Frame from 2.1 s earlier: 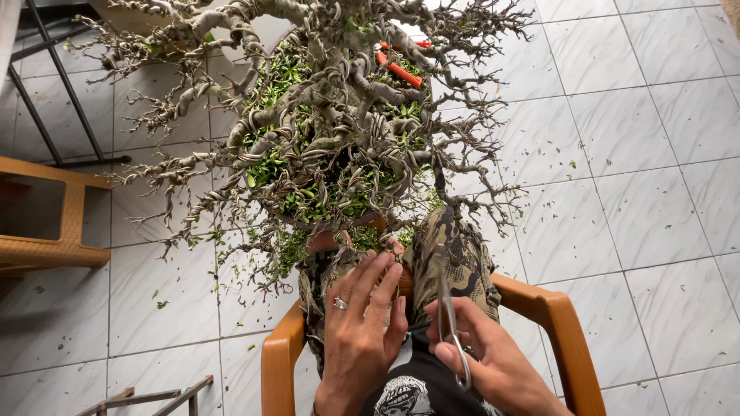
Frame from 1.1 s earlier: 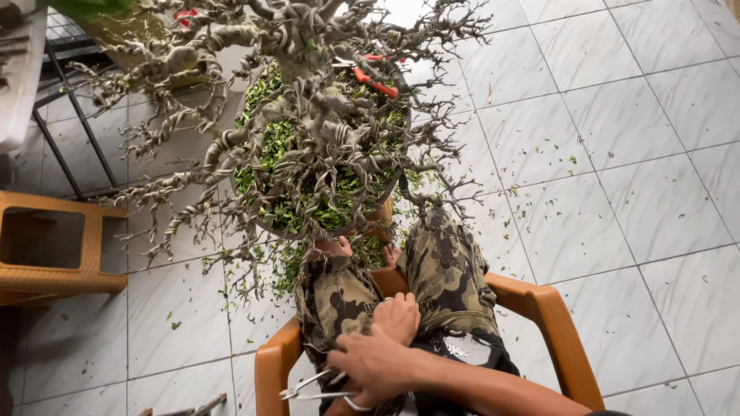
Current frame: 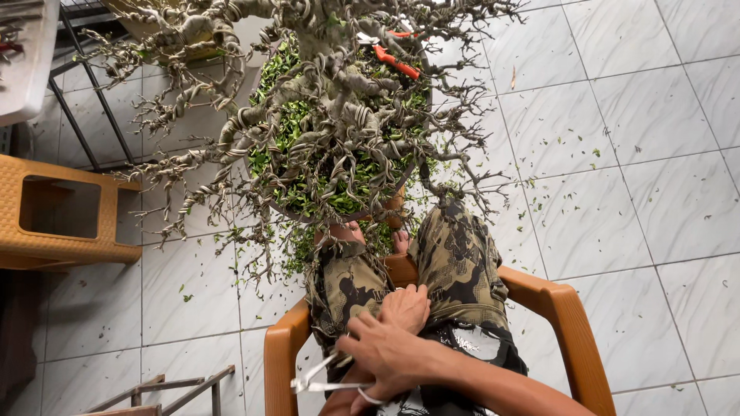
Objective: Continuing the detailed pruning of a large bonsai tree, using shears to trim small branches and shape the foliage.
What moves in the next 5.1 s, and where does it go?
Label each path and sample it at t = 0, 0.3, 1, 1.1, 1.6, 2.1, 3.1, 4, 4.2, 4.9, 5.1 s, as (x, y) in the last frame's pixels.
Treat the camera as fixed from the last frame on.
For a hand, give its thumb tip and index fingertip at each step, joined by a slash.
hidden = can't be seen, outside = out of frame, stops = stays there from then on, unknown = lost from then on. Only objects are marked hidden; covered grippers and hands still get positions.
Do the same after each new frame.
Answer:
silver long-handled bonsai shears: (332, 378) (333, 367) (485, 341) (495, 343) (506, 328) (494, 325) (479, 298) (474, 312) stops
left hand: (427, 302)/(418, 301) (431, 308)/(420, 305) (414, 256)/(414, 241) (409, 253)/(414, 238) (407, 240)/(413, 243) (399, 241)/(422, 237) (411, 241)/(399, 232) (415, 245)/(400, 240) (415, 244)/(401, 240) (408, 238)/(411, 239) (404, 236)/(401, 232)
right hand: outside/(347, 353) (367, 379)/(350, 352) (477, 367)/(477, 331) (485, 370)/(486, 334) (489, 355)/(492, 328) (476, 350)/(477, 325) (466, 322)/(465, 316) (467, 342)/(465, 332) stops

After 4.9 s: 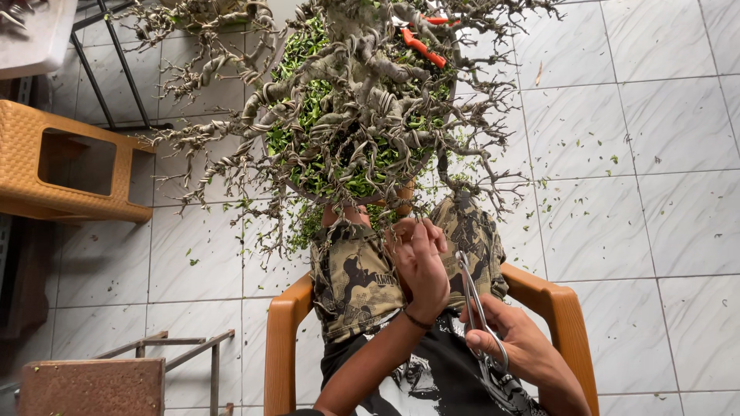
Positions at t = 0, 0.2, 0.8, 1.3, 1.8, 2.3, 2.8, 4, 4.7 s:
silver long-handled bonsai shears: (476, 309) (475, 307) (470, 306) (436, 298) (438, 264) (439, 265) (440, 261) (431, 306) (447, 203)
left hand: (421, 227)/(424, 228) (418, 225)/(415, 221) (415, 226)/(418, 225) (355, 262)/(362, 274) (352, 255)/(366, 261) (351, 260)/(364, 258) (351, 260)/(362, 264) (347, 266)/(360, 262) (364, 273)/(366, 250)
right hand: (466, 334)/(465, 325) (465, 331)/(464, 323) (457, 333)/(458, 327) (433, 333)/(413, 305) (483, 245)/(402, 280) (481, 242)/(405, 276) (483, 237)/(416, 269) (412, 341)/(391, 300) (484, 183)/(471, 176)

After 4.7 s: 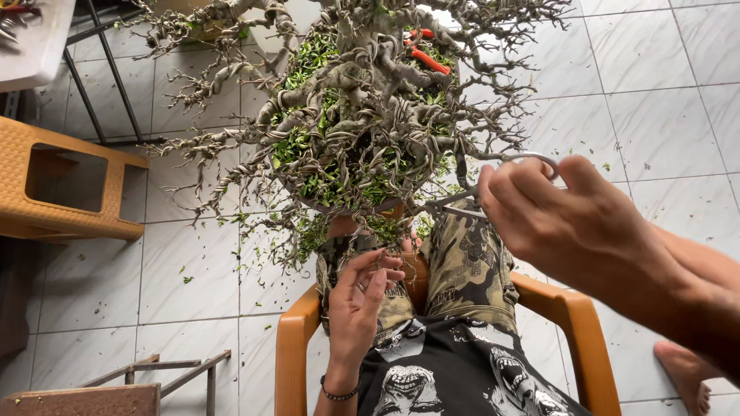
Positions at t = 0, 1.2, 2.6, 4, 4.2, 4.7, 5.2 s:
silver long-handled bonsai shears: (474, 199) (475, 185) (463, 188) (466, 203) (468, 224) (481, 199) (465, 192)
left hand: (382, 276)/(383, 253) (381, 274)/(384, 253) (380, 272)/(383, 252) (381, 273)/(383, 254) (381, 273)/(384, 254) (381, 282)/(390, 240) (349, 250)/(416, 222)
right hand: (512, 177)/(499, 171) (525, 149)/(544, 186) (501, 153)/(506, 168) (513, 180)/(533, 223) (505, 197)/(531, 231) (540, 176)/(545, 195) (507, 192)/(517, 184)

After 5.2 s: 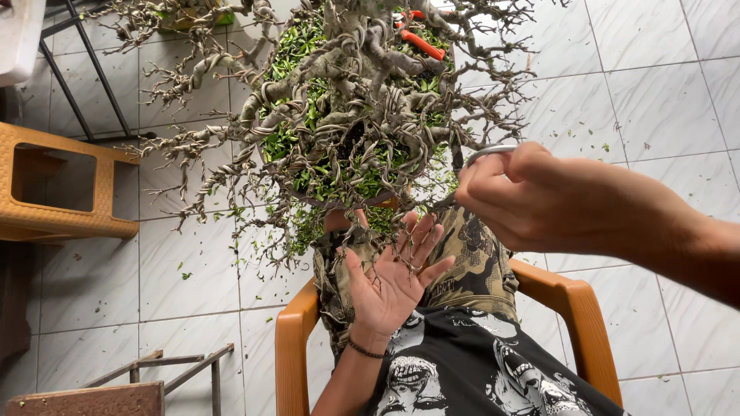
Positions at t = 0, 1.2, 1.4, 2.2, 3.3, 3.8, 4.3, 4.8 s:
silver long-handled bonsai shears: (465, 187) (556, 259) (535, 300) (457, 253) (457, 249) (479, 256) (479, 263) (472, 280)
left hand: (345, 248)/(415, 217) (416, 223)/(437, 195) (430, 216)/(434, 207) (428, 230)/(418, 207) (439, 239)/(431, 231) (415, 217)/(435, 208) (429, 216)/(422, 214) (432, 212)/(440, 215)
right hand: (511, 187)/(520, 177) (593, 262)/(588, 225) (537, 329)/(536, 291) (487, 273)/(431, 284) (479, 265)/(437, 275) (489, 265)/(449, 275) (473, 274)/(453, 280) (462, 299)/(452, 294)

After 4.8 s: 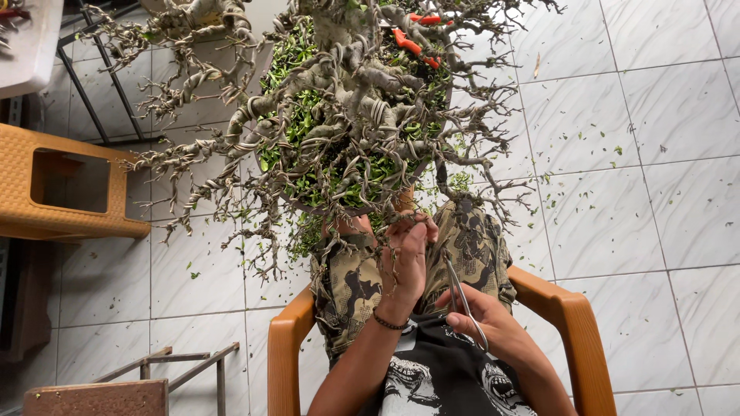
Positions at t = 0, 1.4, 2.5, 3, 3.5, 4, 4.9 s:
silver long-handled bonsai shears: (459, 297) (437, 291) (457, 320) (449, 321) (447, 304) (432, 293) (437, 264)
left hand: (421, 227)/(429, 230) (370, 224)/(409, 222) (415, 235)/(401, 232) (339, 258)/(364, 246) (365, 276)/(360, 246) (390, 277)/(373, 256) (378, 269)/(375, 243)
right hand: (447, 317)/(440, 310) (477, 279)/(408, 321) (457, 346)/(437, 339) (442, 362)/(439, 318) (434, 339)/(441, 306) (438, 330)/(415, 306) (466, 266)/(419, 293)

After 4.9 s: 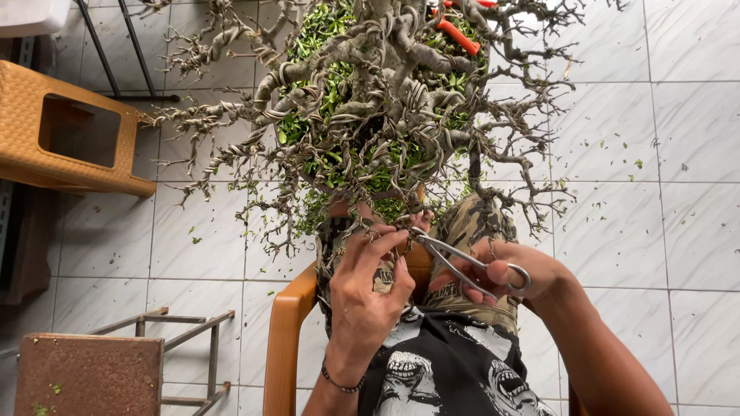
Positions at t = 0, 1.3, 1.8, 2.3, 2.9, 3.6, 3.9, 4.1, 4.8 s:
silver long-handled bonsai shears: (461, 262) (466, 282) (463, 291) (453, 284) (457, 276) (454, 284) (459, 274) (459, 262) (456, 287)
right hand: (496, 268)/(436, 288) (471, 318)/(443, 295) (472, 327)/(438, 297) (468, 309)/(421, 296) (474, 302)/(448, 307) (502, 286)/(416, 314) (513, 268)/(435, 310) (519, 252)/(444, 298) (476, 314)/(434, 305)

